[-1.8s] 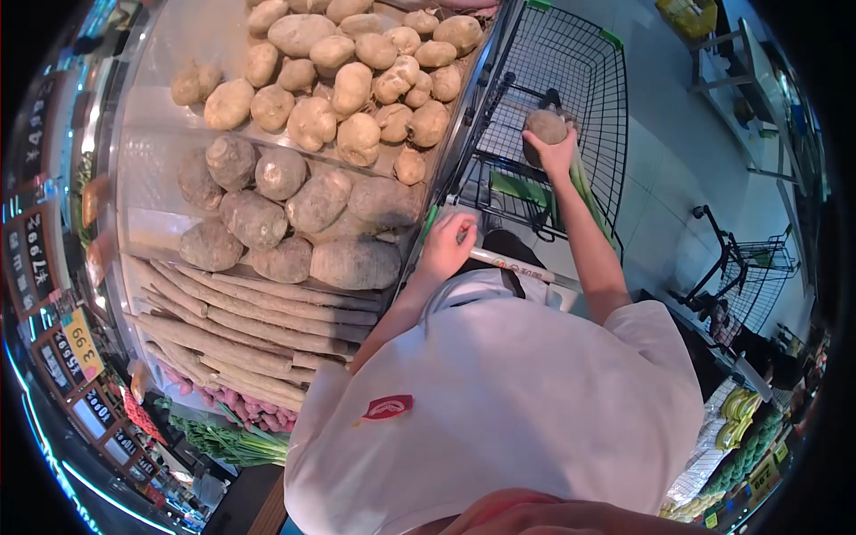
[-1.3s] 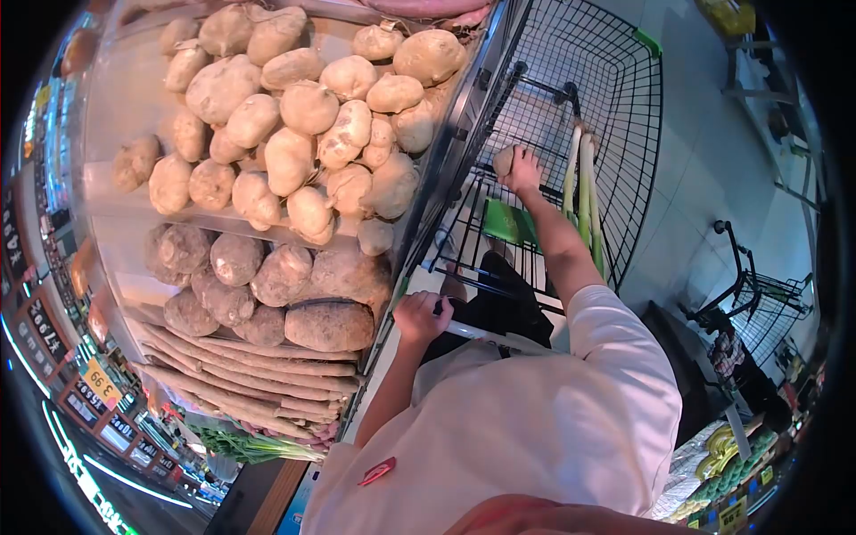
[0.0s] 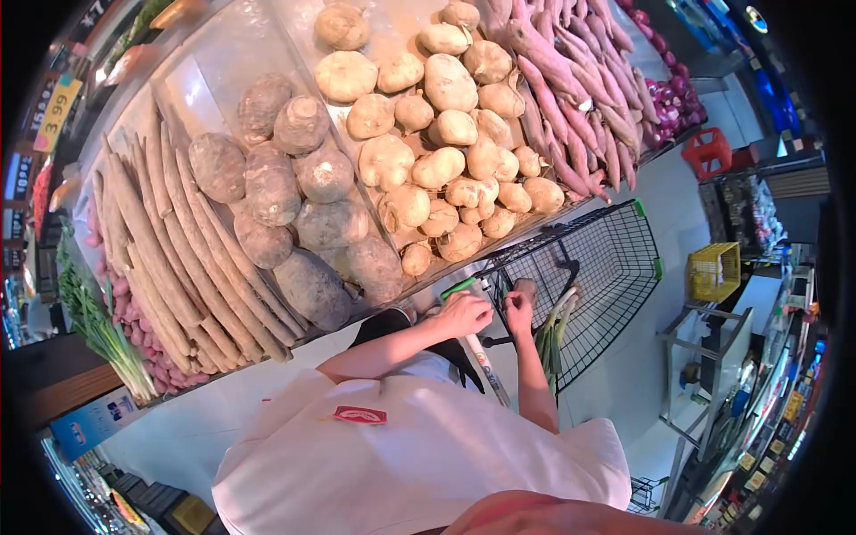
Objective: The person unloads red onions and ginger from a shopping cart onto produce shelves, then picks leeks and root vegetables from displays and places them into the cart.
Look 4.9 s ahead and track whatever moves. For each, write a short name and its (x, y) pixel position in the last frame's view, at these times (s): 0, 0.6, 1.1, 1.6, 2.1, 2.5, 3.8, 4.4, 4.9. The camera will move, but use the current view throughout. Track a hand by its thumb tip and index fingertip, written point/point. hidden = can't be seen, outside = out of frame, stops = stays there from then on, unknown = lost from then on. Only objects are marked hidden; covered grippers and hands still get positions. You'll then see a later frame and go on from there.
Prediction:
round tan jicama: (342, 27) (342, 27) (342, 27) (342, 27) (355, 28) (359, 27) (437, 167) (475, 157) (487, 153)
black wire shopping cart with green trim: (568, 294) (633, 252) stops
left hand: (489, 312)/(481, 312) (428, 248)/(429, 261) (402, 231)/(409, 244) (398, 239)/(411, 248) (395, 224)/(408, 233) (404, 219)/(416, 229) (397, 181)/(419, 163) (413, 189)/(418, 179) (382, 195)/(415, 211)
right hand: (510, 297)/(512, 295) (528, 297)/(530, 299) (505, 162)/(513, 156) (337, 38)/outside (340, 21)/(357, 4) (347, 18)/(355, 7) (467, 199)/(483, 119) (496, 176)/(491, 138) (486, 187)/(508, 134)

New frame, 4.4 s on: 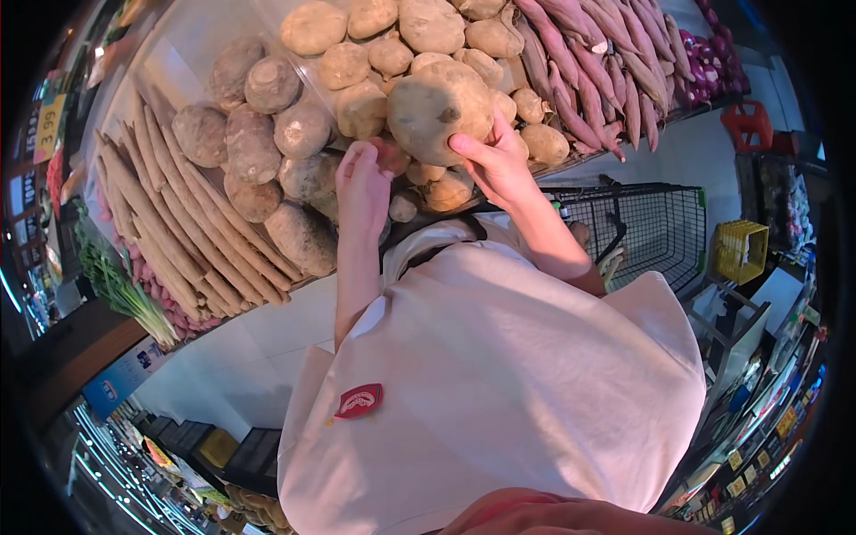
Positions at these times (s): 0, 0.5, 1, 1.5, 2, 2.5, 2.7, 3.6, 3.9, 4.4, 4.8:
round tan jicama: (439, 112) (445, 111) (403, 158) (419, 183) (458, 189) (570, 308) (596, 329) (621, 224) (611, 213) (607, 209) (636, 215)
black wire shopping cart with green trim: (629, 241) (629, 241) (629, 241) (629, 241) (629, 241) (629, 241) (629, 241) (675, 260) (663, 251) (670, 246) (701, 248)
left hand: (367, 152)/(377, 139) (322, 168)/(357, 182) (356, 158)/(391, 132) (455, 242)/(382, 149) (331, 195)/(337, 217) (437, 272)/(449, 261) (462, 276)/(474, 267) (556, 249)/(556, 244) (556, 251)/(554, 243) (559, 250)/(555, 242) (573, 246)/(567, 240)
right hand: (454, 138)/(459, 89) (441, 151)/(476, 86) (437, 188)/(416, 128) (462, 168)/(426, 146) (461, 205)/(525, 160) (566, 303)/(599, 313) (597, 321)/(612, 334) (596, 219)/(609, 219) (584, 213)/(598, 209) (579, 208)/(592, 206) (598, 219)/(607, 216)

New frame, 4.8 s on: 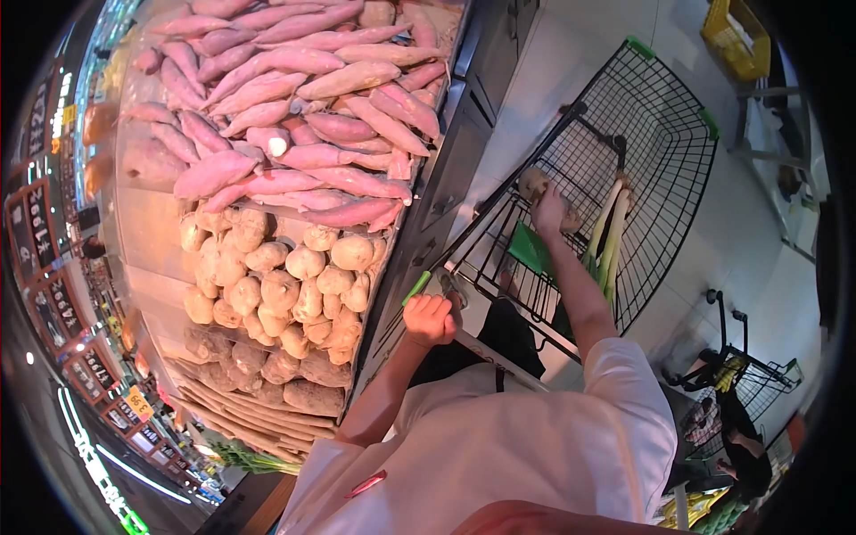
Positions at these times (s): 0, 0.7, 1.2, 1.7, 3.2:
black wire shopping cart with green trim: (588, 207) (572, 274) (607, 257) (690, 213) outside
left hand: (453, 314)/(446, 311) (486, 246)/(480, 250) (509, 260)/(487, 255) (533, 234)/(513, 233) (600, 3)/(584, 12)
right hand: (537, 198)/(545, 187) (575, 311)/(582, 307) (599, 334)/(601, 335) (633, 295)/(633, 297) unknown

